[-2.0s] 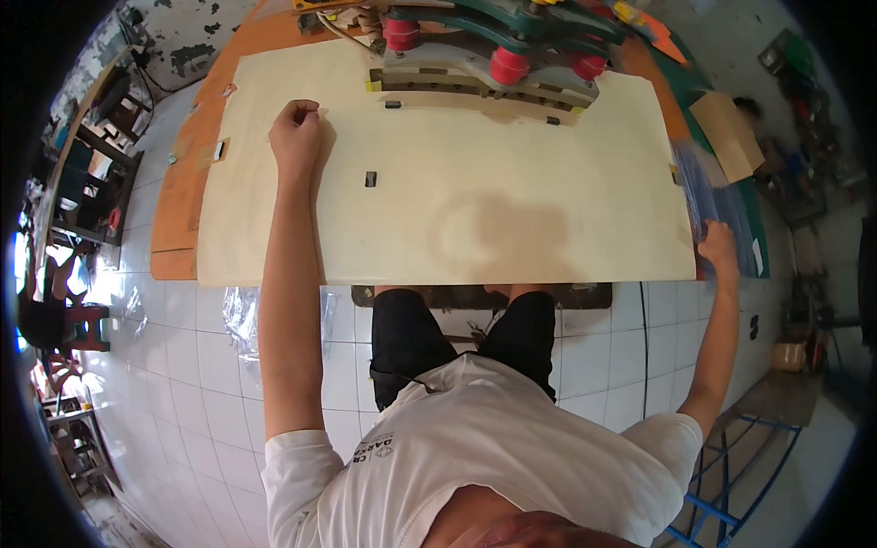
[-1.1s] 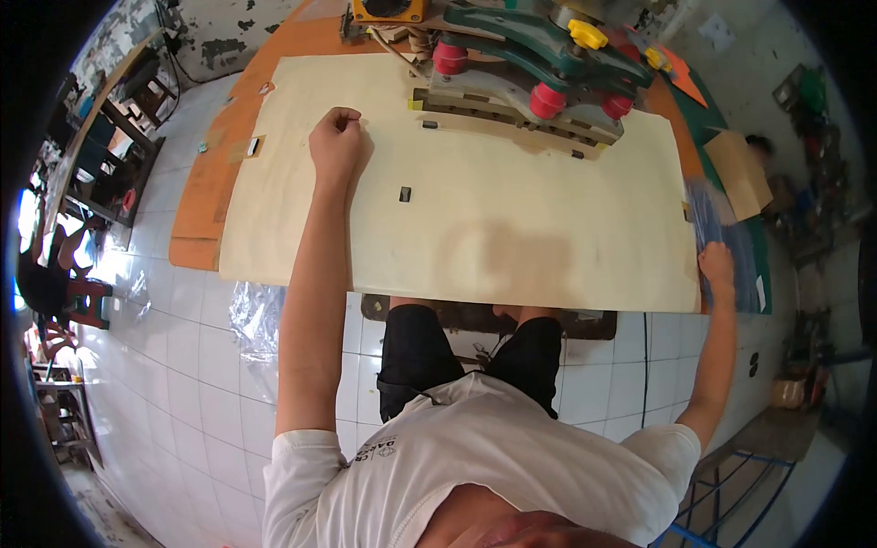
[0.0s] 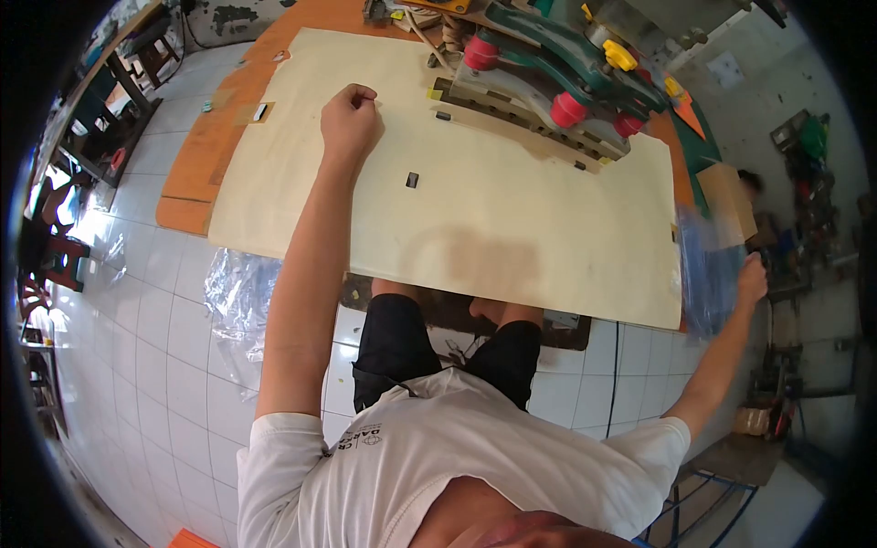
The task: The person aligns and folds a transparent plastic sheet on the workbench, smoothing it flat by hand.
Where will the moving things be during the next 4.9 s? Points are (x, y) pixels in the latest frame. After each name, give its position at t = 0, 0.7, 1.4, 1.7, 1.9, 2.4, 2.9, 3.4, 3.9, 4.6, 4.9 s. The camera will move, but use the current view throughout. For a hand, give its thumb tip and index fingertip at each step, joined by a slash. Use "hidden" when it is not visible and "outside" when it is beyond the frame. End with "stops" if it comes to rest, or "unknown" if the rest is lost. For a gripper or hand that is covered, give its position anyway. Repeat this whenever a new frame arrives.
transparent plastic sheet: (713, 271) (771, 241) (771, 293) (682, 292) (588, 281) (511, 236) (528, 243) (525, 245) (506, 235) (500, 234) (495, 236)
right hand: (751, 261)/(750, 262) (850, 219)/(850, 231) (862, 259)/(859, 251) (797, 215)/(790, 219) (668, 204)/(663, 212) (557, 186)/(554, 192) (574, 193)/(570, 194) (559, 208)/(557, 206) (566, 209)/(562, 193) (570, 213)/(568, 189) (564, 203)/(566, 182)

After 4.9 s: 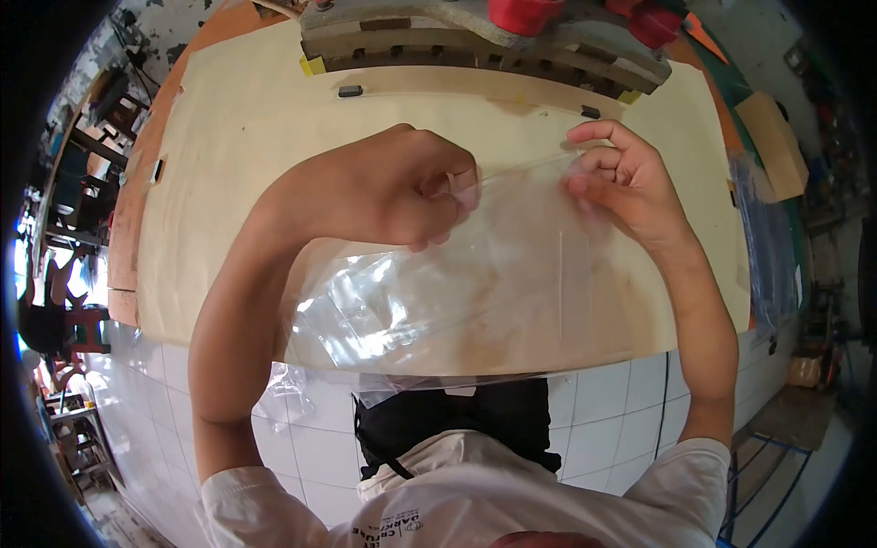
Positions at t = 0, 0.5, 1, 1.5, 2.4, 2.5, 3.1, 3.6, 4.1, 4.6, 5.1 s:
transparent plastic sheet: (445, 281) (436, 284) (448, 290) (442, 298) (528, 297) (532, 297) (484, 322) (398, 294) (399, 328) (392, 334) (383, 341)
left hand: (442, 210)/(446, 216) (456, 202)/(475, 200) (471, 222)/(476, 218) (469, 220)/(476, 221) (535, 376)/(570, 279) (554, 375)/(571, 285) (304, 360)/(342, 317) (175, 410)/(160, 412) (353, 363)/(346, 338) (359, 349)/(353, 329) (358, 357)/(364, 326)
right hand: (572, 185)/(569, 144) (576, 185)/(561, 147) (564, 206)/(546, 172) (576, 206)/(573, 196) (591, 183)/(596, 180) (590, 184)/(594, 181) (584, 185)/(592, 180) (575, 179)/(583, 176) (580, 182)/(587, 182) (559, 259)/(555, 230) (503, 365)/(486, 278)

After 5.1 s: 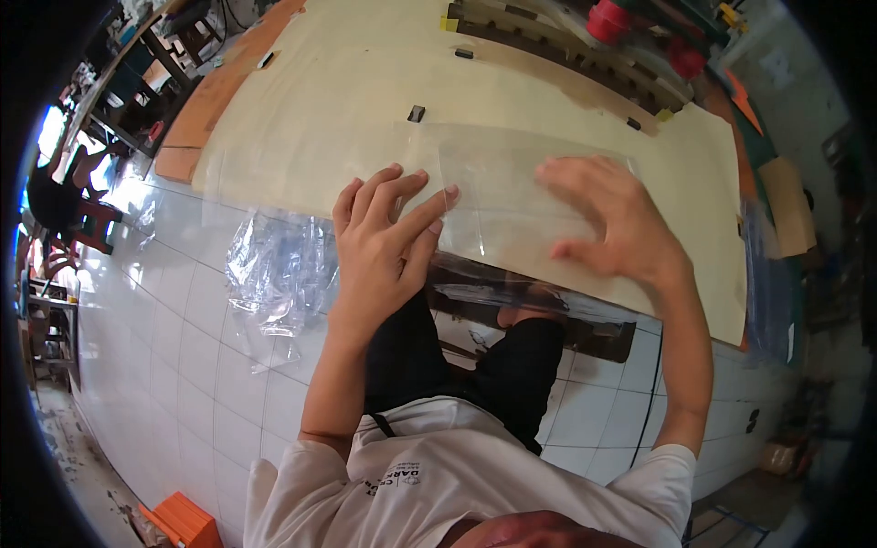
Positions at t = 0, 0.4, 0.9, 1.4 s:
transparent plastic sheet: (459, 212) (471, 202) (482, 201) (499, 209)
right hand: (554, 251)/(553, 183) (479, 323)/(479, 255) (751, 279)/(768, 276) (617, 237)/(628, 197)

